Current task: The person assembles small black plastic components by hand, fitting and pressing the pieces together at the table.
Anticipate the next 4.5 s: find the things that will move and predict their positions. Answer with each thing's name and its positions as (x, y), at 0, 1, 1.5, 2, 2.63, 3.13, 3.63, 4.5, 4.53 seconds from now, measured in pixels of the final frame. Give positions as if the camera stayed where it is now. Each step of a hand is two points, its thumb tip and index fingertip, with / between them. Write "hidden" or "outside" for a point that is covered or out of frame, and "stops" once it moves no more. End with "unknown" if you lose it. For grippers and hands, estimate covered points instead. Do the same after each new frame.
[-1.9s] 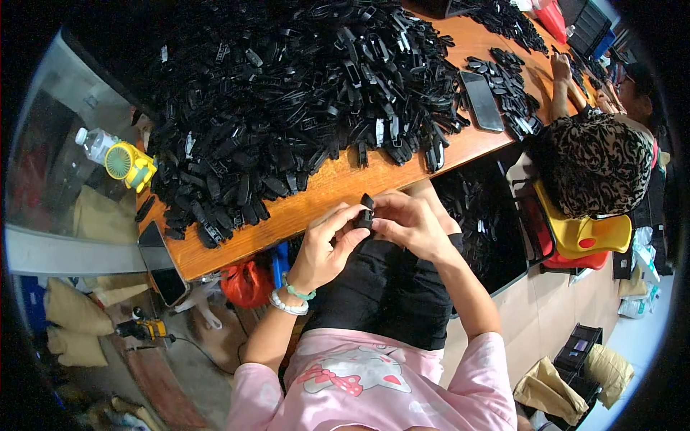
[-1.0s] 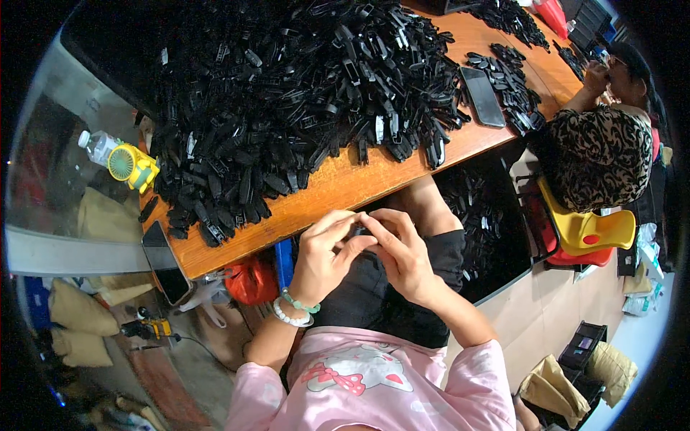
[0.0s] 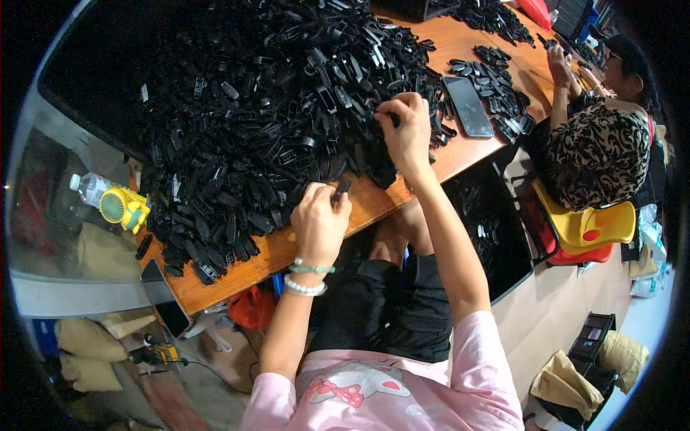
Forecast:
black plastic clip cover: (342, 189) (343, 253) (355, 256) hidden hidden hidden hidden hidden hidden
black plastic clip frame: (392, 117) (354, 254) hidden hidden hidden hidden hidden hidden hidden
black plastic clip cover: hidden (337, 179) (337, 179) (339, 169) (331, 185) (351, 230) (348, 249) hidden hidden
black plastic clip frame: hidden hidden hidden hidden hidden (369, 226) (355, 246) hidden hidden
left hand: (345, 194)/(334, 198) (348, 265)/(338, 247) (345, 256)/(355, 243) (343, 172)/(329, 169) (333, 189)/(318, 193) (346, 239)/(346, 227) (346, 255)/(339, 240) (300, 196)/(286, 194) (299, 196)/(285, 196)
right hand: (383, 114)/(384, 109) (365, 266)/(355, 237) (365, 260)/(369, 246) (411, 158)/(401, 135) (387, 145)/(390, 136) (372, 228)/(364, 206) (366, 260)/(352, 235) (383, 228)/(380, 220) (403, 204)/(400, 196)

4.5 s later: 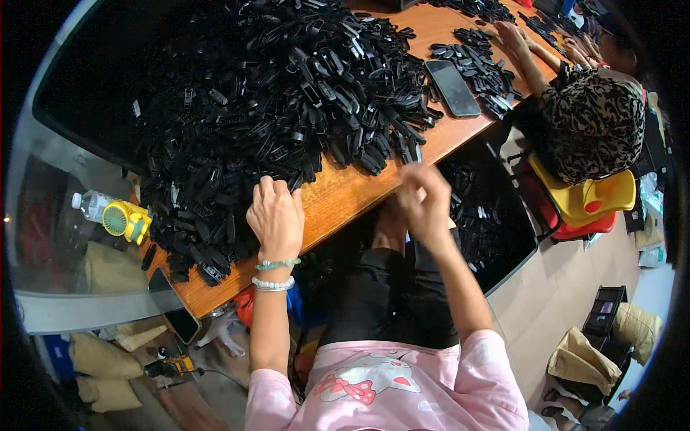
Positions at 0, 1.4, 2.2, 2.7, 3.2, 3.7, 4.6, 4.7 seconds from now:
black plastic clip cover: hidden hidden hidden hidden (327, 201) (351, 243) (367, 243) (361, 250)
left hand: (296, 190)/(283, 191) (358, 250)/(350, 232) (348, 254)/(354, 236) (304, 190)/(294, 192) (328, 208)/(324, 202) (355, 253)/(346, 235) (356, 241)/(356, 225) (344, 228)/(343, 212)
right hand: (399, 189)/(395, 181) (375, 247)/(364, 224) (361, 256)/(360, 228) (400, 185)/(398, 172) (428, 135)/(428, 129) (373, 248)/(360, 220) (374, 249)/(371, 237) (372, 253)/(368, 241)

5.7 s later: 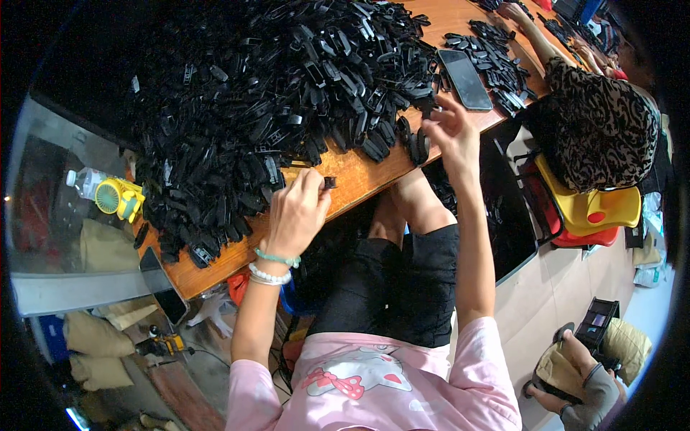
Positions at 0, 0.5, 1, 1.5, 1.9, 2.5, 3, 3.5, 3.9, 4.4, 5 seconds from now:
black plastic clip cover: (328, 183) (345, 220) (344, 230) (353, 234) hidden hidden hidden hidden hidden hidden hidden
black plastic clip frame: (429, 109) (364, 219) (353, 230) hidden hidden hidden hidden hidden hidden hidden hidden
black plastic clip cover: hidden hidden hidden hidden hidden (298, 204) (324, 229) (330, 238) (327, 233) (346, 237) hidden
black plastic clip frame: hidden hidden hidden hidden hidden (335, 177) (344, 225) (343, 238) hidden hidden hidden
left hand: (326, 193)/(318, 181) (347, 231)/(338, 208) (342, 237)/(335, 218) (349, 244)/(352, 221) (290, 144)/(286, 137) (310, 212)/(306, 182) (323, 243)/(315, 224) (324, 247)/(317, 230) (331, 238)/(330, 225) (341, 242)/(342, 224) (313, 154)/(313, 148)
right hand: (422, 125)/(423, 110) (370, 232)/(357, 198) (366, 242)/(351, 211) (358, 246)/(360, 226) (337, 229)/(334, 212) (345, 187)/(348, 178) (348, 236)/(336, 204) (349, 251)/(338, 223) (344, 244)/(329, 218) (348, 250)/(351, 230) (371, 191)/(367, 187)

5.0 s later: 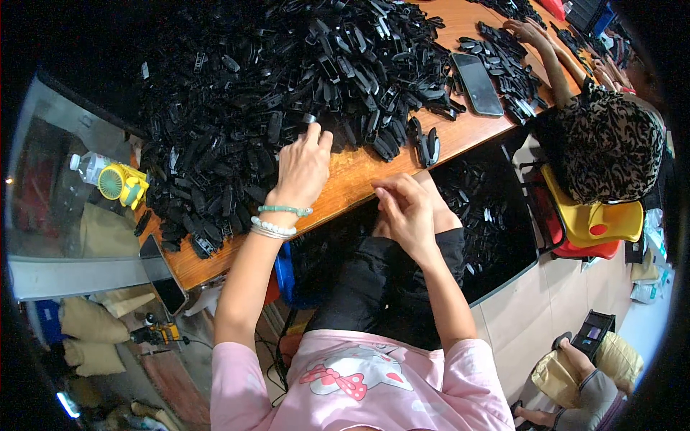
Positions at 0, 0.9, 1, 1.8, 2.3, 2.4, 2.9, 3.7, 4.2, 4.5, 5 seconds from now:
black plastic clip cover: hidden (316, 204) (318, 206) (332, 232) (345, 243) (349, 242) hidden hidden hidden hidden hidden
black plastic clip frame: hidden (349, 171) (354, 185) (339, 232) hidden hidden hidden hidden hidden hidden hidden
black plastic clip cover: hidden hidden hidden hidden hidden hidden hidden (317, 198) (339, 221) (333, 233) (334, 237)
black plastic clip frame: hidden hidden hidden hidden hidden hidden hidden hidden (358, 208) (350, 230) (343, 237)
left hand: (323, 149)/(323, 143) (322, 209)/(317, 190) (325, 215)/(319, 197) (336, 241)/(330, 219) (342, 256)/(346, 230) (346, 254)/(350, 231) (302, 134)/(299, 132) (325, 201)/(316, 197) (340, 232)/(329, 217) (333, 245)/(327, 223) (337, 245)/(326, 231)
right hand: (379, 189)/(375, 185) (346, 184)/(347, 162) (349, 198)/(348, 173) (352, 247)/(339, 214) (346, 257)/(356, 233) (349, 256)/(359, 232) (354, 221)/(352, 207) (331, 163)/(340, 153) (350, 213)/(355, 203) (356, 233)/(349, 213) (349, 252)/(341, 225)

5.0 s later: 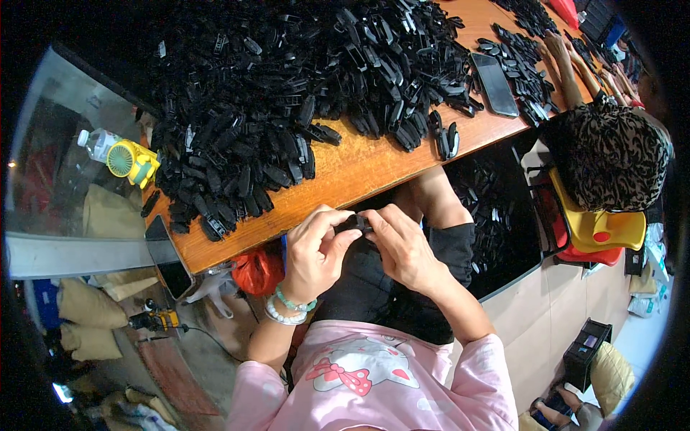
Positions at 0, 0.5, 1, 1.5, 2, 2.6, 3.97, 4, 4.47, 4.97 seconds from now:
black plastic clip: hidden hidden hidden (333, 182) (340, 194) (348, 210) hidden hidden hidden hidden
black plastic clip cover: hidden hidden hidden hidden (347, 163) (347, 163) (351, 167) (354, 167) (340, 199) (354, 203)
black plastic clip frame: hidden hidden hidden hidden hidden (373, 145) (373, 145) (373, 145) (375, 170) (377, 200)
left hand: (357, 230)/(348, 216) (360, 231)/(365, 212) (316, 142)/(312, 138) (349, 204)/(352, 188) (322, 182)/(312, 190) (342, 223)/(342, 204) (343, 173)/(347, 159) (342, 171)/(347, 158) (335, 204)/(340, 189) (355, 214)/(354, 200)
right hand: (367, 239)/(362, 211) (371, 234)/(379, 216) (343, 114)/(335, 94) (340, 133)/(333, 112) (376, 147)/(374, 120) (354, 220)/(346, 196) (373, 207)/(371, 185) (375, 194)/(373, 174) (367, 163)/(367, 154) (374, 210)/(366, 191)

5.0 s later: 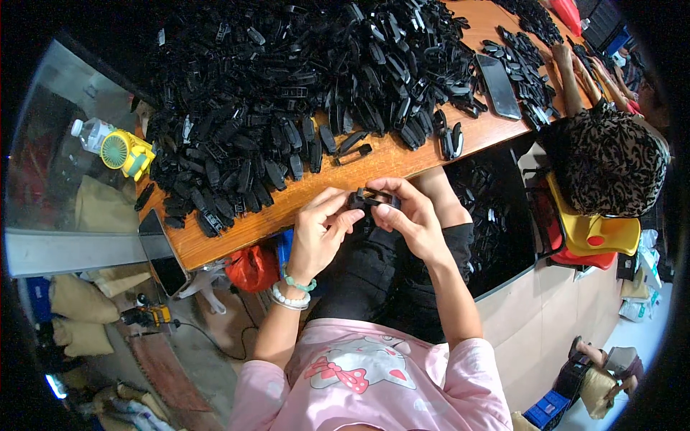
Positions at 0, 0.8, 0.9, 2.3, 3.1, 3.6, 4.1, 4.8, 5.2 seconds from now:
black plastic clip cover: (357, 200) (367, 212) (369, 209) hidden hidden hidden hidden hidden hidden
black plastic clip frame: (379, 198) (375, 214) (376, 212) hidden hidden hidden hidden hidden hidden
black plastic clip frame: (353, 154) (353, 154) (353, 154) (382, 168) (365, 204) hidden hidden hidden hidden
black plastic clip cover: hidden hidden hidden hidden (354, 203) (364, 222) hidden hidden hidden
black plastic clip cover: hidden hidden hidden hidden (321, 158) (321, 158) (318, 155) (349, 204) (357, 202)
black plastic clip frame: (351, 141) (351, 141) (351, 141) (351, 141) (351, 141) (351, 141) (353, 149) (368, 203) (371, 201)
left hand: (357, 212)/(356, 197) (366, 221)/(359, 203) (367, 219)/(360, 202) (333, 151)/(324, 150) (358, 212)/(350, 200) (358, 226)/(364, 208) (332, 171)/(322, 163) (346, 212)/(341, 193) (359, 210)/(350, 196)
right hand: (377, 208)/(369, 188) (379, 232)/(377, 198) (378, 230)/(377, 196) (385, 170)/(382, 159) (368, 221)/(366, 191) (362, 235)/(369, 211) (366, 149)/(361, 137) (366, 216)/(357, 192) (370, 217)/(368, 187)

